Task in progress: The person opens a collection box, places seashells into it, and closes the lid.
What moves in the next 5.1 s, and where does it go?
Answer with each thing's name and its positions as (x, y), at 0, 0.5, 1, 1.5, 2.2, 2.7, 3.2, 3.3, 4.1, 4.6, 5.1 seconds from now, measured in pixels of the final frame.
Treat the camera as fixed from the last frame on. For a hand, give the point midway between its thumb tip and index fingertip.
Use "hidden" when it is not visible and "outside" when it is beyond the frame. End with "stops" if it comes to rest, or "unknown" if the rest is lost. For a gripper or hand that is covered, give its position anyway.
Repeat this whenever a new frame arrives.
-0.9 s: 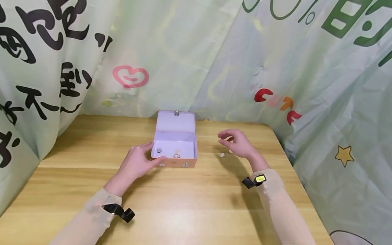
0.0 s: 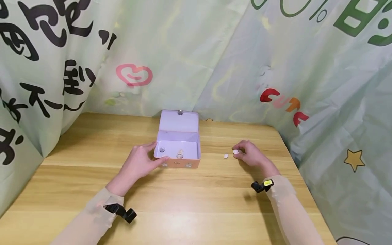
round white seashell: (236, 152) (234, 146) (226, 141) (216, 136) (205, 133) (197, 133) (192, 133) (191, 133) (181, 136) (176, 140) (174, 152)
right hand: (238, 153) (236, 149) (228, 142) (218, 138) (206, 136) (198, 137) (193, 136) (192, 136) (182, 140) (176, 144) (178, 144)

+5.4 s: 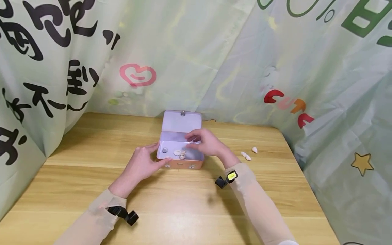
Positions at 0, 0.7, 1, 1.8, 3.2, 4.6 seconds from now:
white seashell: (243, 154) (243, 154) (243, 154) (243, 153) (242, 150) (222, 138)
right hand: (190, 143) (228, 141) (243, 145) (248, 154) (245, 151) (225, 138)

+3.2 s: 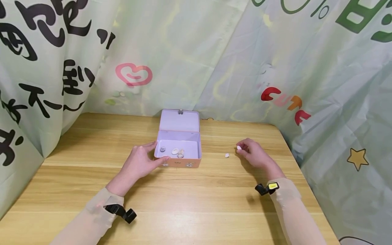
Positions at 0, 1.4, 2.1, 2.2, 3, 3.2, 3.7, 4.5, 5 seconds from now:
white seashell: (239, 148) (219, 136) (201, 132) (199, 132) (185, 136) (181, 138) (176, 141) (182, 146) (182, 146)
right hand: (242, 149) (222, 136) (204, 133) (202, 134) (187, 138) (184, 140) (180, 142) (208, 138) (231, 141)

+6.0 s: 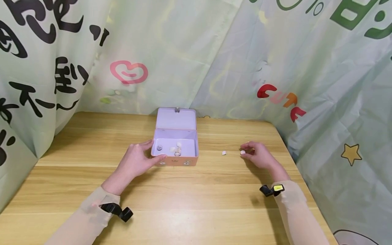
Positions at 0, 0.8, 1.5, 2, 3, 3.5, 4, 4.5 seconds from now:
white seashell: (243, 152) (241, 149) (236, 146) (233, 144) (190, 132) (182, 134) (179, 136) (173, 144)
right hand: (246, 151) (243, 152) (238, 147) (235, 144) (192, 135) (183, 137) (180, 140) (193, 137)

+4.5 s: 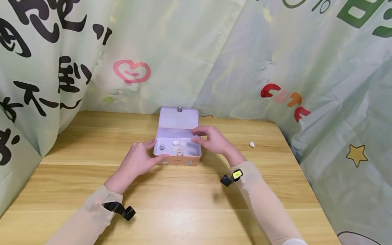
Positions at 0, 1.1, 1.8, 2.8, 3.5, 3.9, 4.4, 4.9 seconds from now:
small white seashell: hidden (227, 153) (229, 153) (226, 147) (209, 137) (197, 137) (188, 137) (180, 141)
right hand: (195, 136) (230, 153) (230, 151) (231, 149) (213, 139) (202, 139) (193, 140) (186, 141)

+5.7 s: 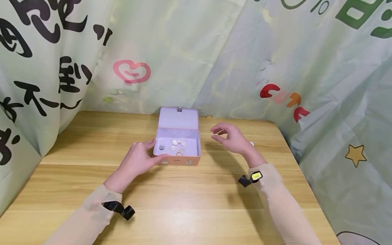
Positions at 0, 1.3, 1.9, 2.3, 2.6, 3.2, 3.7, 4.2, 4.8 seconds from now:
pointed white seashell: (252, 144) (252, 143) (251, 142) (244, 140) (239, 137) (225, 134) (209, 132) (196, 132) (183, 135)
right hand: (216, 134) (255, 143) (254, 143) (247, 140) (241, 137) (226, 134) (211, 133) (198, 134) (186, 137)

